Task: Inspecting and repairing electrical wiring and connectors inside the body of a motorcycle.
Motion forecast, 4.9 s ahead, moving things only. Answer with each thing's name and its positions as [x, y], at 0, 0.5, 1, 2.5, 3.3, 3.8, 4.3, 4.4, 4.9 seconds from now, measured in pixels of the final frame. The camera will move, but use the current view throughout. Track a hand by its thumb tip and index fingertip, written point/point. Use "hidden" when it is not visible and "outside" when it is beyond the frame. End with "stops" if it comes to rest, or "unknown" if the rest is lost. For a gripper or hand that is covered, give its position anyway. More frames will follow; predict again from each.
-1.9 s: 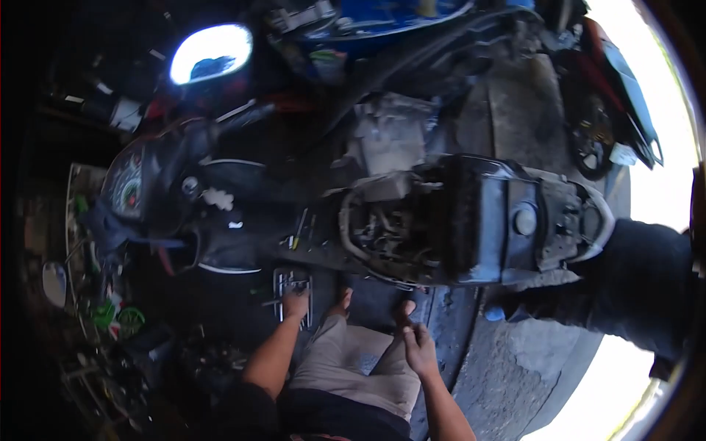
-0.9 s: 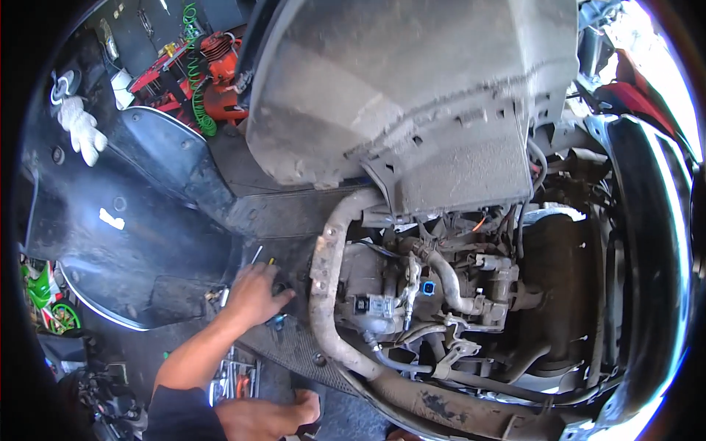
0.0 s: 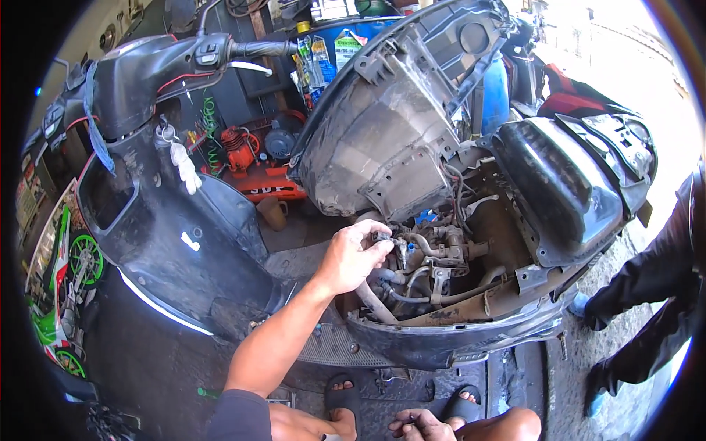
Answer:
small black electrical connector: [382, 237] [388, 246] [402, 257] [403, 273] [401, 275] [399, 269] [401, 265] [403, 265] [406, 258]
metal terminal pin tool: hidden hidden [446, 341] [409, 274] hidden hidden [398, 271] stops
left hand: [387, 249]/[385, 235] [398, 249]/[394, 230] [406, 268]/[405, 246] [394, 283]/[412, 255] [392, 287]/[412, 260] [396, 278]/[411, 250] [395, 281]/[400, 248] [392, 285]/[398, 249] [405, 307]/[410, 245]
right hand: [407, 427]/[402, 415] [416, 419]/[412, 405] [432, 345]/[427, 325] [413, 285]/[416, 269] [410, 284]/[409, 267] [397, 293]/[400, 270] [395, 292]/[397, 271] [396, 291]/[398, 271] [402, 295]/[404, 269]

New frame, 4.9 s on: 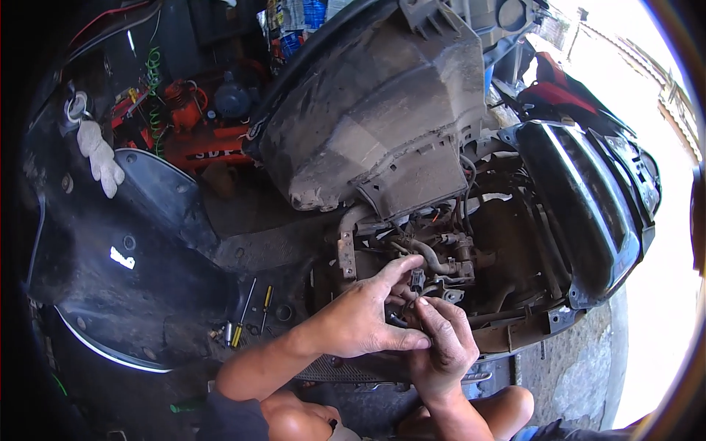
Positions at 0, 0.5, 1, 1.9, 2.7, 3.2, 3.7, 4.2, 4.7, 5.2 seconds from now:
small black electrical connector: [417, 280] [423, 280] [421, 279] [406, 267] [404, 272] [408, 263] [405, 266] [402, 269] [408, 276] [406, 282]
metal terminal pin tool: [414, 305] [416, 308] [419, 312] hidden [396, 300] [394, 297] [391, 295] [389, 292] [392, 301] [392, 310]
yellow-handled flat screwdriver: [266, 304] [266, 304] [266, 304] [266, 304] [266, 304] [266, 304] hidden hidden hidden [423, 394]
left hand: [421, 345]/[417, 259] [425, 342]/[420, 258] [417, 340]/[422, 260] [389, 302]/[396, 246] [398, 315]/[398, 250] [404, 295]/[413, 246] [405, 286]/[423, 247] [383, 306]/[415, 254] [381, 312]/[416, 257] [378, 317]/[416, 262]
right hand: [411, 325]/[420, 300] [416, 326]/[425, 297] [424, 316]/[431, 299] [378, 268]/[356, 279] [417, 303]/[395, 290] [422, 379]/[412, 364] [277, 336]/[275, 326] [247, 297]/[248, 280] [251, 332]/[251, 318] [430, 405]/[424, 382]

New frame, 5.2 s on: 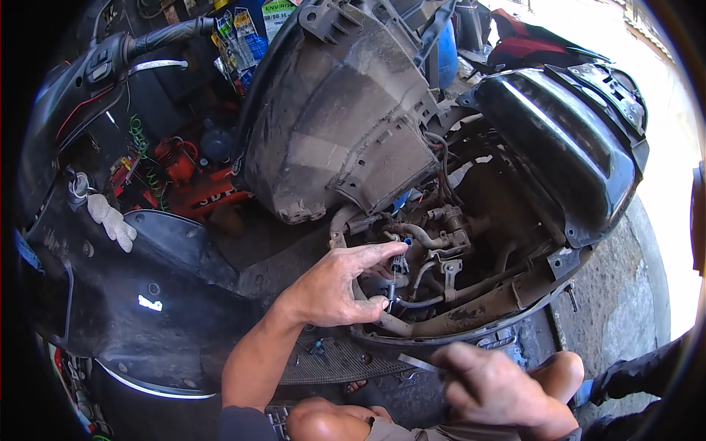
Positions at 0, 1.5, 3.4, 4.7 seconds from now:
metal terminal pin tool: [392, 293] [399, 299] [409, 306] [406, 299]
yellow-handled flat screwdriver: [432, 368] [419, 274] [440, 277] [445, 276]
left hand: [381, 303]/[404, 243] [389, 290]/[401, 245] [402, 273]/[409, 250] [412, 329]/[403, 247]
right hand: [448, 379]/[438, 358] [400, 287]/[409, 261] [418, 286]/[405, 268] [416, 281]/[404, 261]

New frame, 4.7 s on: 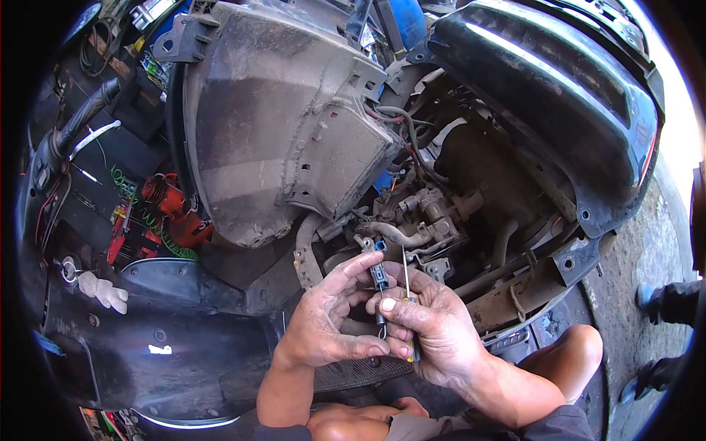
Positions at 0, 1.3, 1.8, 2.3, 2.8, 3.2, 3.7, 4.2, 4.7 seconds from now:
small black electrical connector: [378, 276] [363, 275] [362, 274] [349, 276] [352, 279] stops
metal terminal pin tool: [381, 319] [356, 305] [351, 303] [325, 302] [326, 301] [325, 295] [331, 294] hidden hidden
yellow-handled flat screwdriver: [409, 301] [399, 281] [396, 281] [375, 284] [377, 283] stops
left hand: [386, 357]/[375, 253] [358, 331]/[359, 250] [357, 331]/[344, 283] [334, 300]/[322, 284] [335, 297]/[323, 284] [330, 295]/[328, 283] [331, 302]/[326, 285] stops
right hand: [385, 300]/[378, 270] [367, 290]/[369, 262] [361, 289]/[368, 267] [352, 294]/[352, 260] [349, 293]/[350, 261] [352, 292]/[354, 265] stops

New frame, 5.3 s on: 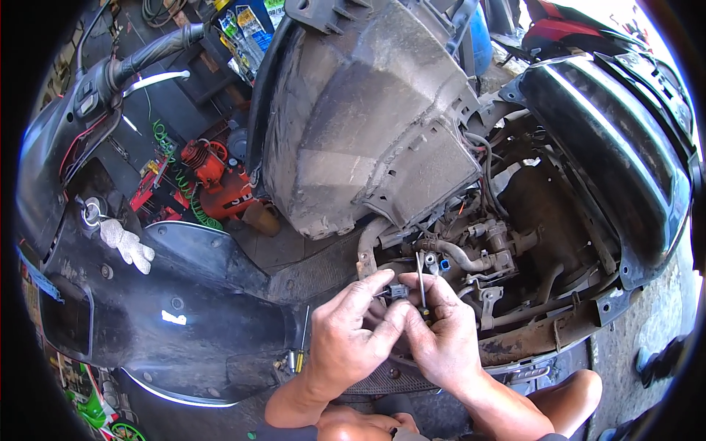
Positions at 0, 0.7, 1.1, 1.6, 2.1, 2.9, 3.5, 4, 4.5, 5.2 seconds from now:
small black electrical connector: [396, 291] [361, 276] [363, 280] [364, 283] [368, 277] [380, 281] [382, 279] [392, 277] [386, 277] [411, 271]
metal terminal pin tool: hidden [334, 273] [335, 277] [336, 284] [336, 280] [348, 282] [349, 281] [356, 277] [342, 242] [314, 275]
yellow-handled flat screwdriver: [424, 304] [385, 304] [382, 301] [381, 300] [378, 288] [391, 325] [403, 357] [397, 354] [399, 353] [404, 352]
left hand: [401, 306]/[387, 272] [356, 278]/[355, 263] [359, 284]/[354, 264] [359, 289]/[355, 272] [356, 286]/[354, 268] [372, 284]/[367, 265] [371, 285]/[371, 269] [378, 280]/[380, 266] [337, 254]/[350, 240] [318, 283]/[304, 259]
right hand: [403, 307]/[405, 279] [389, 312]/[379, 296] [387, 313]/[376, 292] [386, 311]/[376, 291] [384, 301]/[380, 290] [404, 264]/[394, 301] [404, 265]/[392, 303] [418, 264]/[408, 303] [411, 263]/[403, 302] [435, 260]/[421, 301]

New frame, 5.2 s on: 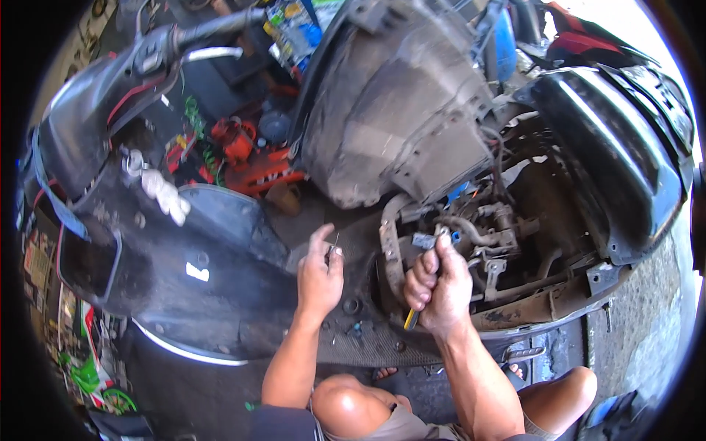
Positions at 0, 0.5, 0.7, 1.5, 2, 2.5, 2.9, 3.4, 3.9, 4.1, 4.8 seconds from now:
small black electrical connector: [424, 240] [432, 243] [436, 248] [419, 237] [408, 230] [413, 233] [413, 232] [413, 231] [417, 248] [419, 255] [423, 238]
metal terminal pin tool: [334, 245] [419, 221] [415, 220] hidden hidden hidden hidden hidden hidden hidden hidden
yellow-handled flat screwdriver: [413, 315] [415, 319] [413, 316] [408, 312] [389, 309] [392, 308] [397, 308] [404, 308] stops
left hand: [337, 253]/[326, 230] [418, 262]/[408, 234] [442, 260]/[435, 235] [434, 224]/[418, 240] [404, 205]/[405, 237] [406, 208]/[406, 235] [414, 214]/[406, 240] [407, 211]/[405, 236] [425, 239]/[400, 249] [429, 251]/[403, 254] [423, 227]/[411, 243]
right hand: [446, 233]/[431, 268] [459, 236]/[442, 271] [458, 237]/[442, 272] [440, 228]/[426, 263] [429, 226]/[414, 258] [430, 226]/[414, 259] [425, 222]/[397, 259] [425, 230]/[413, 260] [414, 256]/[398, 272] [419, 256]/[402, 283] [430, 241]/[418, 266]

